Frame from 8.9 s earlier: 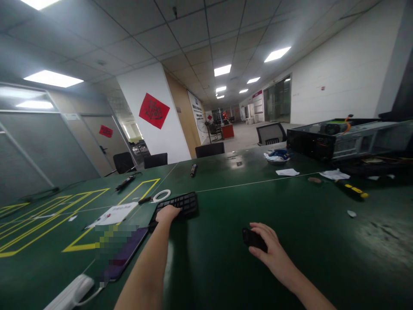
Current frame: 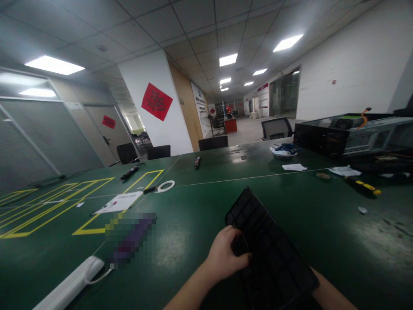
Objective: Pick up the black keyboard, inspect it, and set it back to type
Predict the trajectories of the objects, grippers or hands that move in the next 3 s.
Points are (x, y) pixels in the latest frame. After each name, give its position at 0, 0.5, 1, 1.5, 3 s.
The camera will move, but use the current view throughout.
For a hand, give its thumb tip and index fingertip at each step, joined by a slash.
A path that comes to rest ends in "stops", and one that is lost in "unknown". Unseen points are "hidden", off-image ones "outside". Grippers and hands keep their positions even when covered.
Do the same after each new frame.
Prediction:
black keyboard: (270, 254) (197, 200) (193, 204) stops
small black mouse: hidden (254, 244) (255, 245) (332, 214) (264, 233)
left hand: (248, 258)/(245, 238) (197, 203)/(191, 209) (184, 226)/(192, 221) (181, 249)/(192, 244) (199, 204)/(191, 207)

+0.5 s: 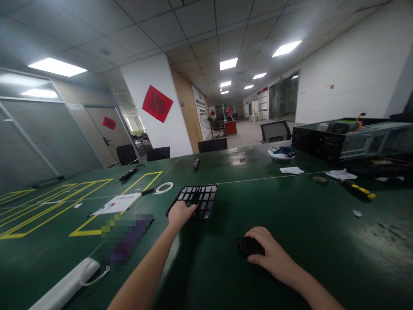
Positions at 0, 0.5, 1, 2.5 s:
small black mouse: (250, 246) (250, 247) (327, 216) (260, 235)
left hand: (195, 205)/(189, 211) (182, 228)/(190, 223) (178, 251)/(189, 246) (196, 206)/(189, 209)
right hand: (251, 259)/(246, 241) (251, 261)/(246, 243) (316, 217)/(327, 215) (264, 245)/(254, 226)

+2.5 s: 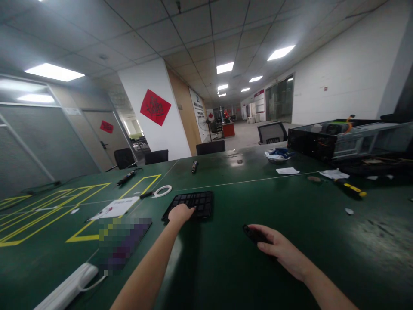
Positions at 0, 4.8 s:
black keyboard: (190, 206) (261, 253)
left hand: (195, 208)/(187, 211) (233, 246)/(239, 247)

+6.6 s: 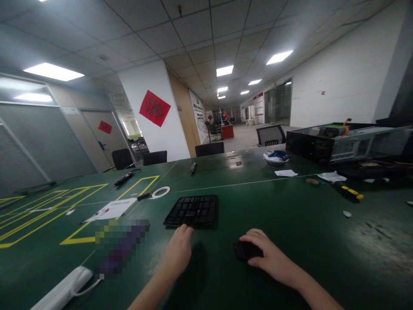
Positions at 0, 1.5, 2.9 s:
small black mouse: (248, 251) (317, 224) (250, 246)
left hand: (185, 238)/(195, 233) (185, 254)/(184, 260) (200, 209)/(192, 211)
right hand: (253, 263)/(242, 240) (315, 229)/(313, 218) (251, 254)/(247, 235)

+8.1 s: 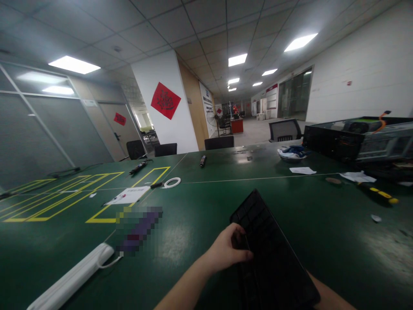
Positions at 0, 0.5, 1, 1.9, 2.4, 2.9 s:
black keyboard: (272, 256) (242, 226) (202, 205) stops
small black mouse: hidden hidden (256, 250) (375, 225) (343, 222) (309, 220)
left hand: (249, 256)/(244, 238) (229, 228)/(223, 223) (204, 203)/(196, 206) (196, 252)/(209, 242) (196, 249)/(192, 256) (193, 220)/(191, 234)

